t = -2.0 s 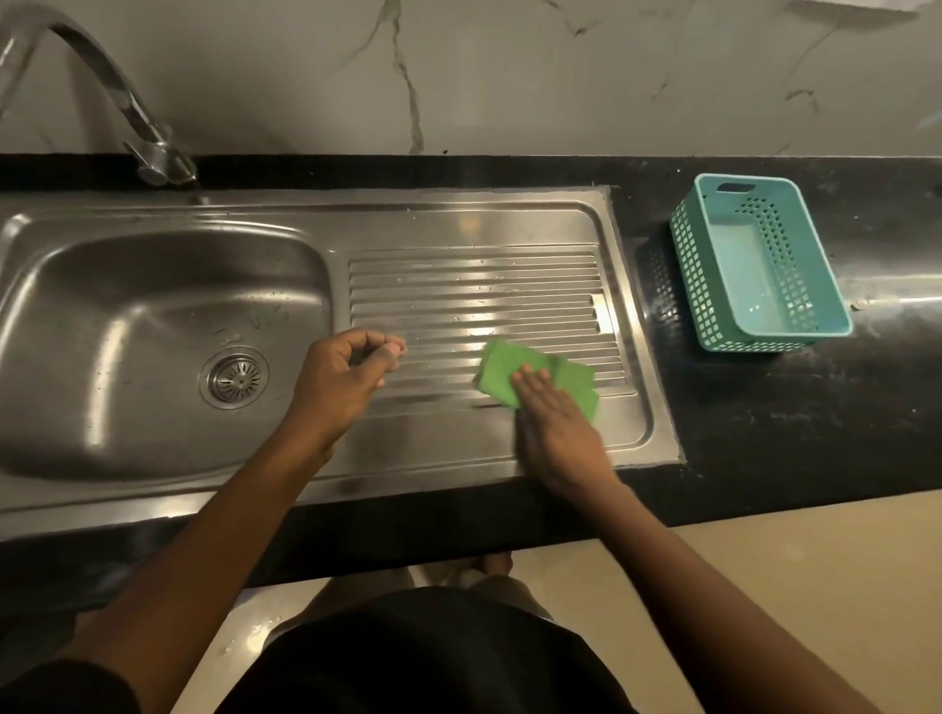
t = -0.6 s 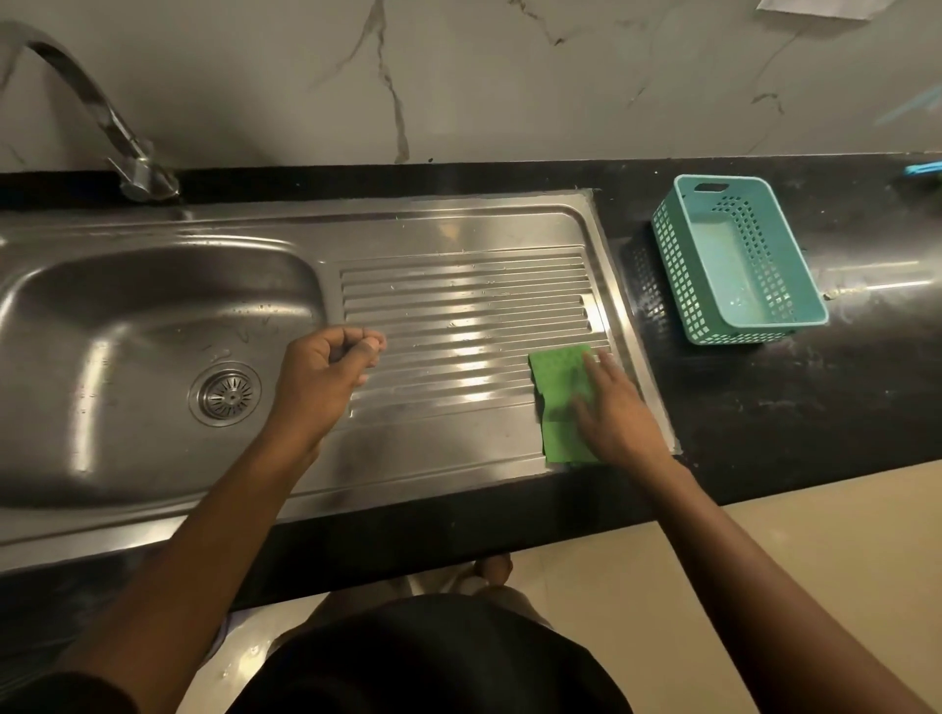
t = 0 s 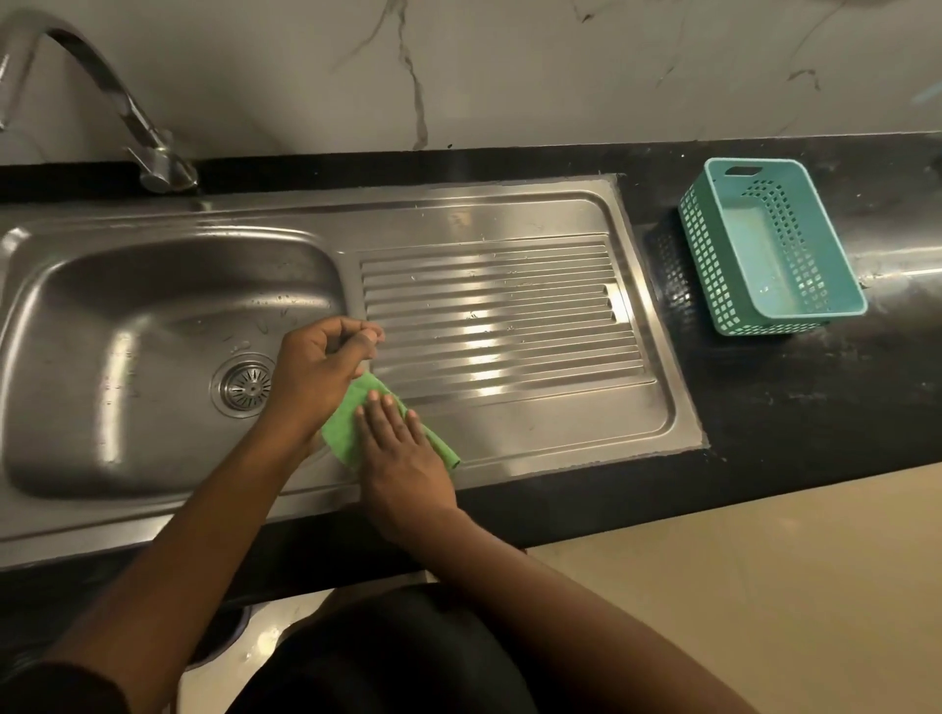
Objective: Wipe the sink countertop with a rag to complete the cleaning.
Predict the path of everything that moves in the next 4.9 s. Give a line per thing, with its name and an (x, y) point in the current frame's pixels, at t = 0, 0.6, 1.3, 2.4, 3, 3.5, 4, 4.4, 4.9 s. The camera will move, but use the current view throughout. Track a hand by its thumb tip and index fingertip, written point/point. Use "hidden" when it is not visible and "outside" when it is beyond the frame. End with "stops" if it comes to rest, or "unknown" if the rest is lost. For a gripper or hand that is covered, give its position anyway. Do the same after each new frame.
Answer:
green cleaning rag: (375, 423) (631, 404) (415, 476) (449, 440) (553, 335) (409, 373) (553, 338) (378, 361) (611, 325)
left hand: (369, 331)/(381, 333) (388, 340)/(400, 340) (421, 344)/(433, 347) (411, 335)/(422, 334) (354, 337)/(365, 333) (349, 330)/(360, 327) (343, 337)/(354, 333) (335, 332)/(345, 327) (351, 326)/(363, 324)
right hand: (363, 468)/(363, 403) (620, 430)/(634, 381) (419, 498)/(403, 474) (453, 462)/(449, 446) (548, 368)/(544, 357) (431, 406)/(418, 371) (543, 377)/(549, 341) (367, 393)/(349, 363) (599, 361)/(598, 318)

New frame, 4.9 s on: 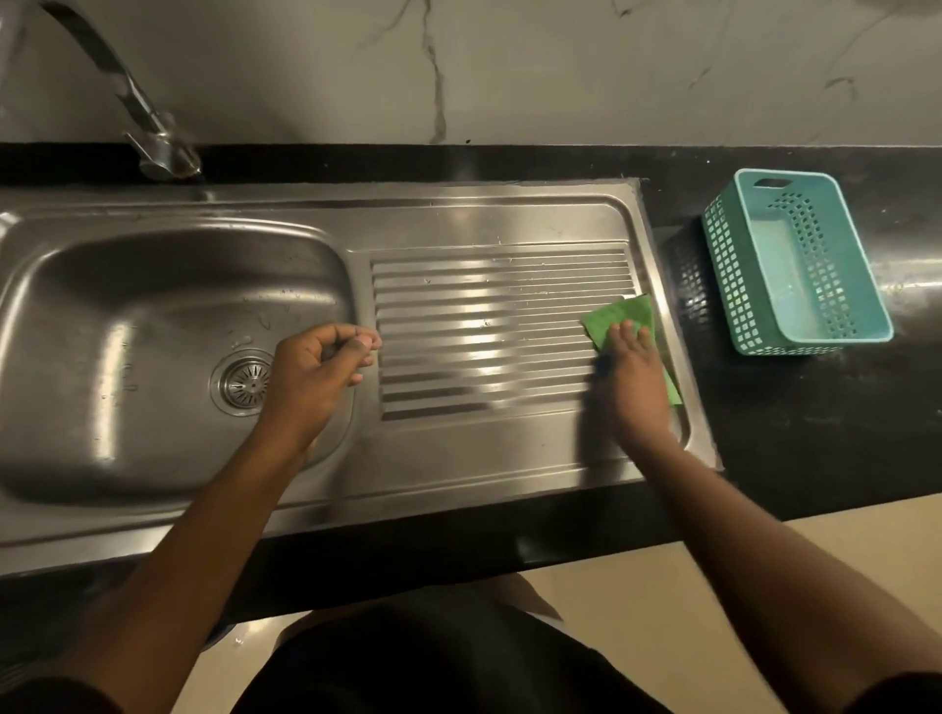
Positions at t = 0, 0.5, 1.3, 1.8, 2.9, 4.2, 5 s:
green cleaning rag: (629, 340) (401, 364) (409, 331) (591, 301) (615, 286) (482, 289) (615, 266)
left hand: (364, 338)/(377, 336) (380, 310)/(392, 308) (338, 323)/(347, 321) (348, 318)/(358, 317) (337, 308)/(347, 304) (329, 296)/(340, 291) (348, 306)/(357, 299)
right hand: (614, 377)/(615, 331) (409, 398)/(385, 364) (387, 375)/(392, 324) (574, 325)/(585, 298) (572, 288)/(614, 280) (408, 304)/(473, 275) (560, 272)/(606, 261)

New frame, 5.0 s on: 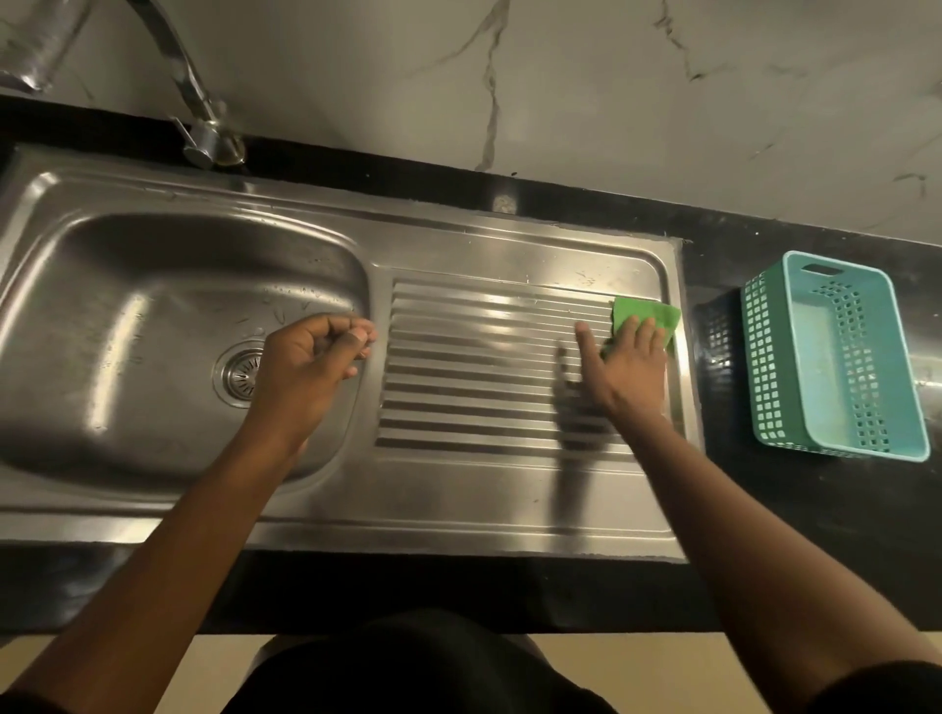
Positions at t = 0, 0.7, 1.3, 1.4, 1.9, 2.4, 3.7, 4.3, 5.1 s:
green cleaning rag: (643, 328) (568, 314) (390, 292) (377, 295) (647, 295) (517, 271) (414, 298) (586, 334) (650, 405)
left hand: (361, 330)/(372, 325) (345, 331)/(356, 326) (328, 331)/(340, 328) (319, 320)/(330, 317) (350, 325)/(361, 320) (335, 336)/(349, 330) (352, 328)/(363, 320) (311, 362)/(324, 355) (312, 370)/(327, 364)
right hand: (585, 326)/(634, 319) (532, 344)/(563, 305) (333, 331)/(379, 283) (317, 340)/(355, 294) (612, 305)/(646, 292) (443, 252)/(502, 239) (410, 338)/(391, 292) (558, 349)/(566, 320) (622, 434)/(629, 396)

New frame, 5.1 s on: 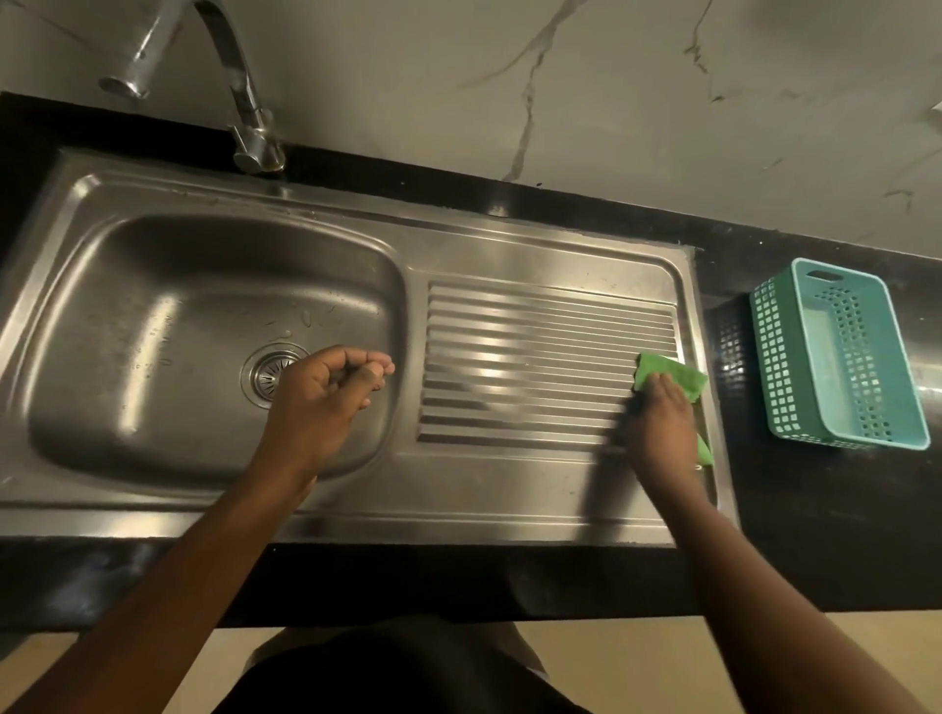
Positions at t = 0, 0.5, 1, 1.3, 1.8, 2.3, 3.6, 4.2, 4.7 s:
green cleaning rag: (674, 400) (458, 378) (427, 434) (413, 339) (406, 403) (568, 461) (536, 418) (542, 315) (381, 316)
left hand: (372, 365)/(385, 360) (376, 363)/(390, 357) (342, 362)/(356, 355) (314, 372)/(329, 368) (294, 391)/(308, 386) (344, 410)/(360, 406) (281, 386)/(294, 384) (278, 368)/(293, 364) (278, 362)/(291, 359)
right hand: (648, 428)/(653, 393) (435, 408)/(437, 367) (423, 473)/(396, 444) (422, 378)/(396, 338) (414, 426)/(398, 412) (572, 475)/(565, 443) (516, 459)/(530, 420) (549, 338)/(555, 305) (389, 332)/(374, 303)

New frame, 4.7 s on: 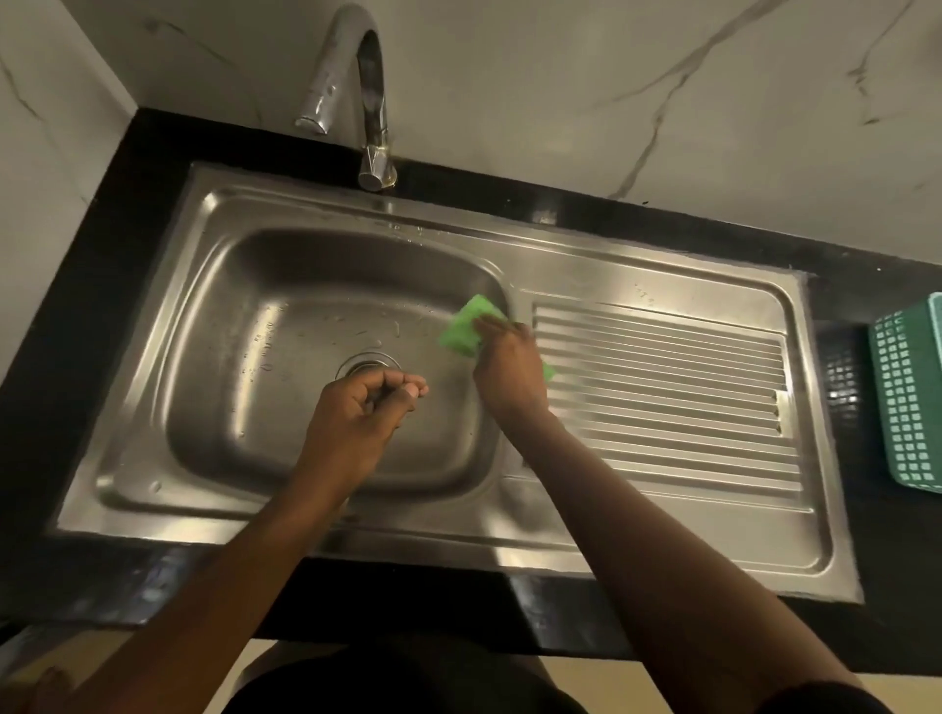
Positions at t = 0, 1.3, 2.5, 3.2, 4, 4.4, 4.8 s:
green cleaning rag: (487, 337) (440, 231) (340, 219) (338, 219) (151, 372) (212, 439) (276, 510)
left hand: (408, 388)/(422, 386) (303, 392)/(310, 388) (254, 379)/(265, 373) (233, 384)/(243, 374) (177, 405)/(185, 408) (175, 394)/(177, 402) (101, 375)/(135, 392)
right hand: (497, 355)/(480, 324) (467, 228)/(465, 193) (373, 255)/(329, 218) (360, 261)/(329, 221) (163, 392)/(163, 369) (202, 484)/(198, 483) (310, 507)/(272, 497)

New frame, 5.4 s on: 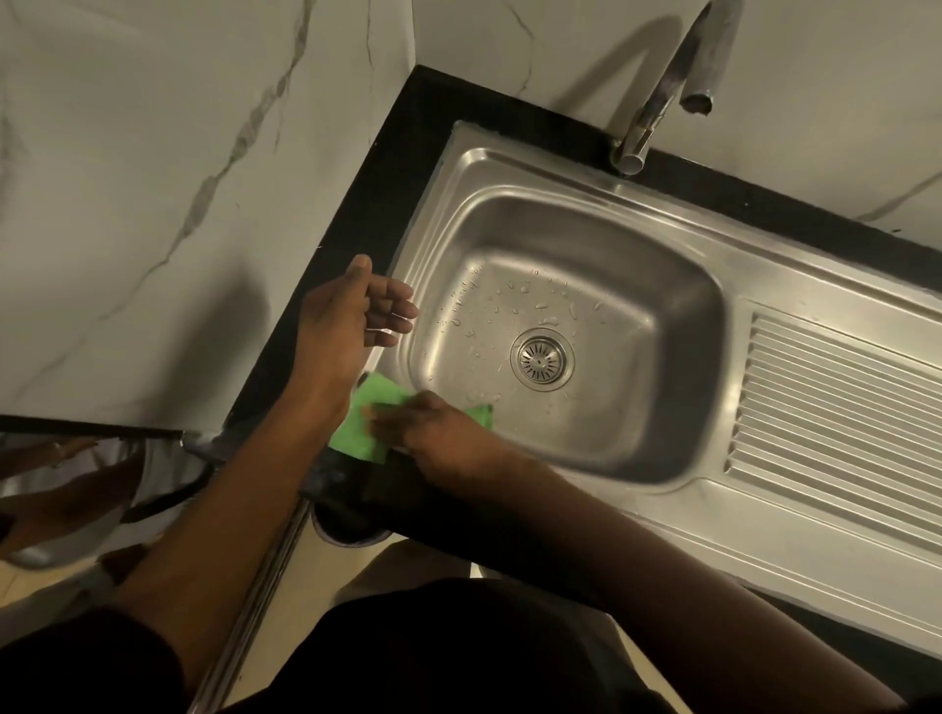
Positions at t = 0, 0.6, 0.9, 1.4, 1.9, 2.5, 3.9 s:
green cleaning rag: (390, 420) (407, 401) (509, 453) (719, 521) (516, 450) (742, 437) (741, 464)
left hand: (358, 260)/(408, 296) (394, 273)/(430, 306) (428, 275)/(460, 310) (487, 296)/(513, 331) (556, 317)/(575, 351) (585, 329)/(601, 356) (637, 385)/(642, 407)
right hand: (398, 446)/(374, 433) (401, 433)/(378, 413) (529, 495)/(484, 453) (708, 557)/(694, 508) (524, 507)/(488, 455) (745, 484)/(727, 430) (717, 498)/(716, 453)

